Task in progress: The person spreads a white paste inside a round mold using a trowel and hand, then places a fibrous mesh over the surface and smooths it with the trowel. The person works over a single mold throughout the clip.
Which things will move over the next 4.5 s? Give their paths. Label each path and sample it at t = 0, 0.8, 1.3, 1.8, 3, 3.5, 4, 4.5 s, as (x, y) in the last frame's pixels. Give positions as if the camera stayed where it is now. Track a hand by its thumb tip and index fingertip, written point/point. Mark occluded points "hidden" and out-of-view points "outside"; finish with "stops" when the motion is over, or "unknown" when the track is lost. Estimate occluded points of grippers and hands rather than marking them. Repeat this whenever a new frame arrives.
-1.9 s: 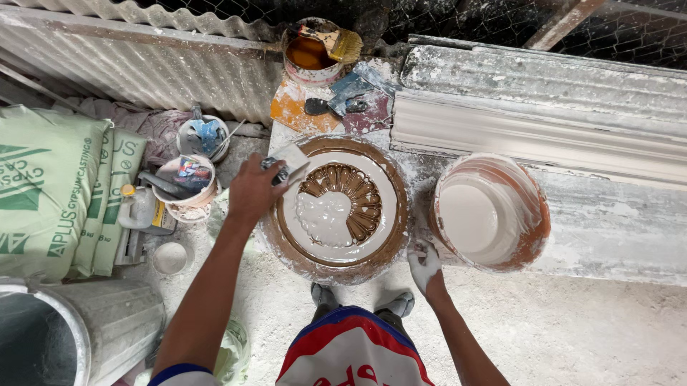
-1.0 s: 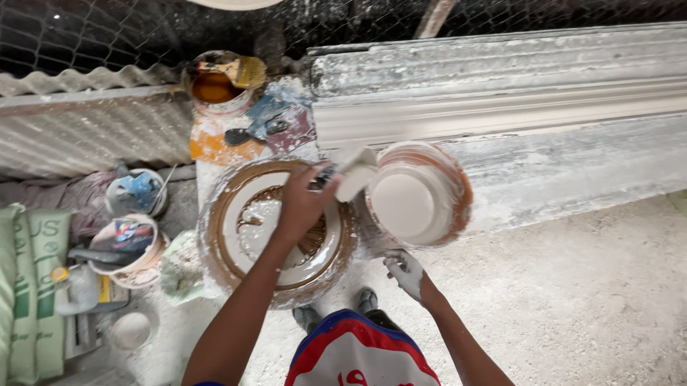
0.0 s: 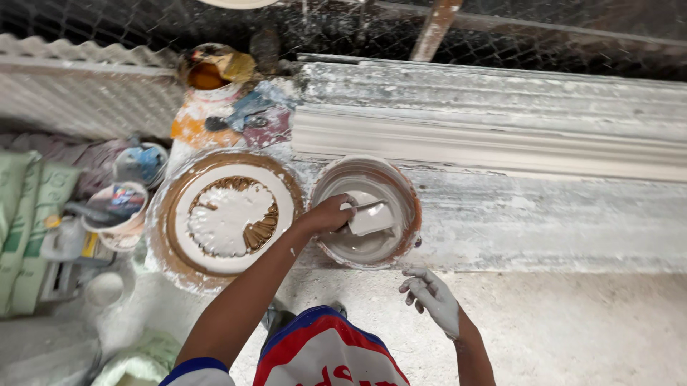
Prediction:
plaster-coated rectangular scoop with dark handle: (367, 216) (187, 210) (159, 196) (193, 182) (144, 235) (123, 188) (187, 165) (234, 184)
left hand: (355, 211)/(356, 207) (175, 213)/(172, 209) (153, 201)/(143, 195) (189, 186)/(181, 177) (150, 256)/(142, 238) (138, 218)/(126, 193) (198, 189)/(191, 172) (239, 210)/(240, 193)
right hand: (413, 282)/(404, 274) (354, 261)/(347, 256) (300, 257)/(296, 250) (290, 265)/(288, 260) (269, 262)/(270, 262) (277, 263)/(278, 260) (292, 264)/(294, 261) (315, 267)/(317, 260)

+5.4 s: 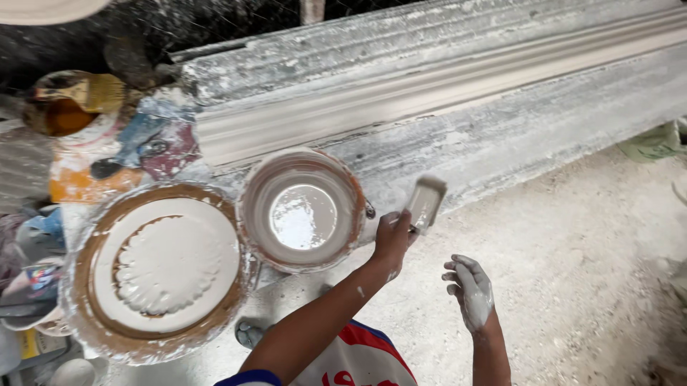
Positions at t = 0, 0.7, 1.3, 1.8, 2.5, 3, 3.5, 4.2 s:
plaster-coated rectangular scoop with dark handle: (425, 203) (391, 197) stops
left hand: (406, 208)/(406, 211) (341, 272)/(346, 256) (55, 320)/(49, 315) (80, 318)/(80, 315) (76, 321)/(70, 314) (68, 323)/(66, 314) stops
right hand: (459, 267)/(453, 258) (406, 237)/(399, 230) (193, 275)/(197, 256) (173, 277)/(184, 244) (115, 300)/(105, 271) (162, 299)/(155, 272) (163, 293)/(167, 272) (180, 275)/(182, 252)

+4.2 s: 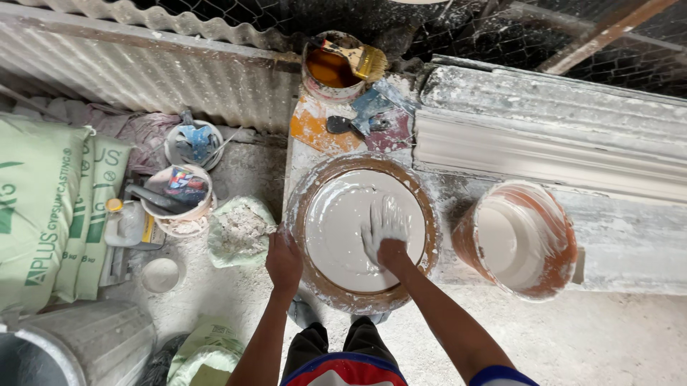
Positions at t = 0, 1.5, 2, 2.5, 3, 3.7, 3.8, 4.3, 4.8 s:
right hand: (369, 236)/(376, 217) (346, 195)/(366, 173) (311, 181)/(340, 169) (303, 250)/(312, 230) (343, 297)/(329, 273) (410, 259)/(412, 244) (393, 272)/(406, 251) (403, 237)/(423, 217) (359, 213)/(348, 191)

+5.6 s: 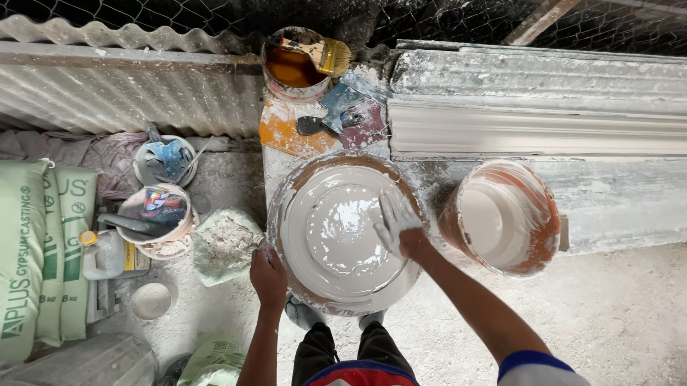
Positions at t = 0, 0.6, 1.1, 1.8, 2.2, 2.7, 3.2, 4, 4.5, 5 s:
left hand: (270, 248)/(267, 240) (270, 250)/(267, 241) (270, 252)/(265, 245) (269, 251)/(267, 244) (269, 252)/(266, 246) (270, 250)/(268, 254) (268, 254)/(266, 258) (268, 253)/(266, 253) (265, 256)/(264, 255) (265, 255)/(262, 247)
right hand: (376, 223)/(383, 194) (339, 280)/(346, 249) (298, 229)/(305, 199) (344, 183)/(341, 185) (354, 320)/(346, 283) (385, 323)/(382, 284) (409, 242)/(411, 211) (408, 253)/(416, 226) (375, 213)/(394, 188) (285, 230)/(280, 196)

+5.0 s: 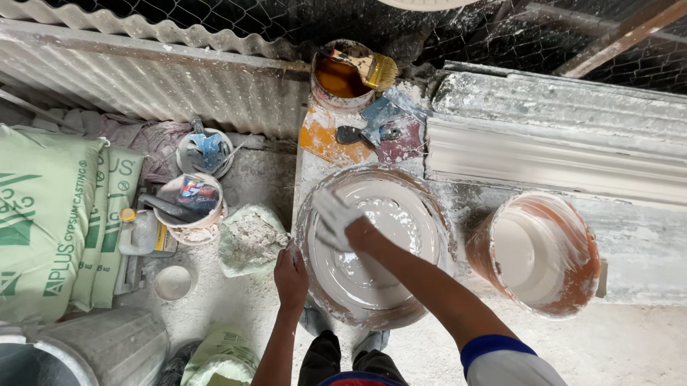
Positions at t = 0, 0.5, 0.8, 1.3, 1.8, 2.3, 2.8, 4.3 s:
plaster-coated rectangular scoop with dark handle: (602, 278) (602, 278) (602, 278) (602, 278) (602, 278) (598, 276) (663, 283) (595, 274)
left hand: (297, 250)/(295, 241) (296, 248)/(295, 239) (295, 247)/(295, 244) (358, 247)/(347, 231) (583, 331)/(570, 311) (590, 286)/(575, 281) (645, 280)/(629, 258) (577, 283)/(559, 257)
right hand: (319, 228)/(318, 195) (356, 302)/(336, 285) (385, 219)/(394, 198) (460, 282)/(453, 278) outside outside outside (625, 363)/(602, 353)

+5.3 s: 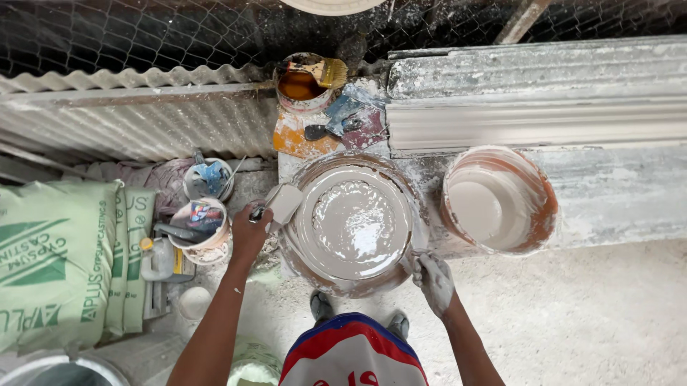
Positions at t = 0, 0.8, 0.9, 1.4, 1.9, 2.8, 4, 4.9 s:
plaster-coated rectangular scoop with dark handle: (281, 204) (322, 161) (332, 160) (380, 177) (389, 221) (291, 208) (317, 212) (388, 207)
left hand: (271, 210)/(264, 202) (311, 167)/(306, 153) (322, 165)/(317, 150) (373, 187)/(370, 170) (381, 236)/(381, 216) (290, 229)/(284, 207) (313, 232)/(311, 206) (386, 228)/(377, 206)
right hand: (424, 255)/(418, 259) (412, 265)/(415, 268) (413, 266)/(416, 269) (421, 266)/(419, 268) (422, 264)/(418, 265) (421, 267)/(417, 269) (432, 265)/(428, 265) (472, 273)/(467, 267)

